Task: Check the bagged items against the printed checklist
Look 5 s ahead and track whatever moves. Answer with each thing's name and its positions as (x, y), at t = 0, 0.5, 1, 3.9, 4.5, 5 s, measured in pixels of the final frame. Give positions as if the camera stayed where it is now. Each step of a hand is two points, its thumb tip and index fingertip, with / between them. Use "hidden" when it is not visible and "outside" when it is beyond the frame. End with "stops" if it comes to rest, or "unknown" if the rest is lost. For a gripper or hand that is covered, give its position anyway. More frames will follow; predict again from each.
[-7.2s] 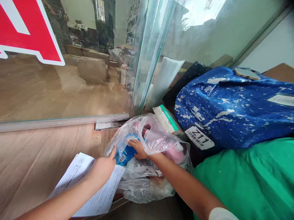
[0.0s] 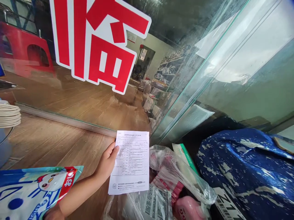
white printed checklist: (130, 162) (130, 165) (131, 168) outside outside (135, 212)
clear pack of steel scourers: (156, 204) (156, 204) (156, 204) (166, 185) (171, 176) (171, 170)
large clear plastic bag: (165, 186) (165, 186) (165, 186) (171, 216) (176, 217) (181, 209)
left hand: (123, 145)/(123, 145) (122, 145)/(120, 139) (121, 149)/(122, 143) outside (128, 216)/outside unknown

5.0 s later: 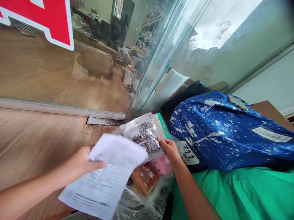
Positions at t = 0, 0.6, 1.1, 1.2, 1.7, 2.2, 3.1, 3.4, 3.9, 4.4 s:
white printed checklist: (108, 177) (107, 156) (106, 157) stops
clear pack of steel scourers: (143, 136) (149, 141) (147, 143) (147, 143) (146, 143) (145, 143) (144, 145) (144, 146) stops
right hand: (159, 138)/(158, 142) (160, 143)/(159, 143) (156, 144)/(156, 145) (156, 144)/(156, 145) (155, 145)/(155, 145) (154, 146)/(154, 146) (153, 147)/(152, 147) stops

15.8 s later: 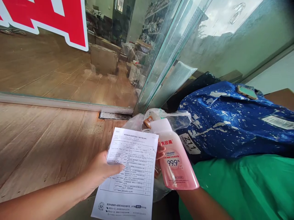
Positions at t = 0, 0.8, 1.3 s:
white printed checklist: (128, 176) (124, 171) (122, 167)
pink liquid soap bottle: (174, 158) (175, 159) (164, 155)
left hand: (129, 167)/(129, 157) (125, 165)/(124, 158) (123, 161)/(121, 157)
right hand: (159, 143)/(153, 149) (158, 141)/(158, 145) (168, 131)/(155, 142)

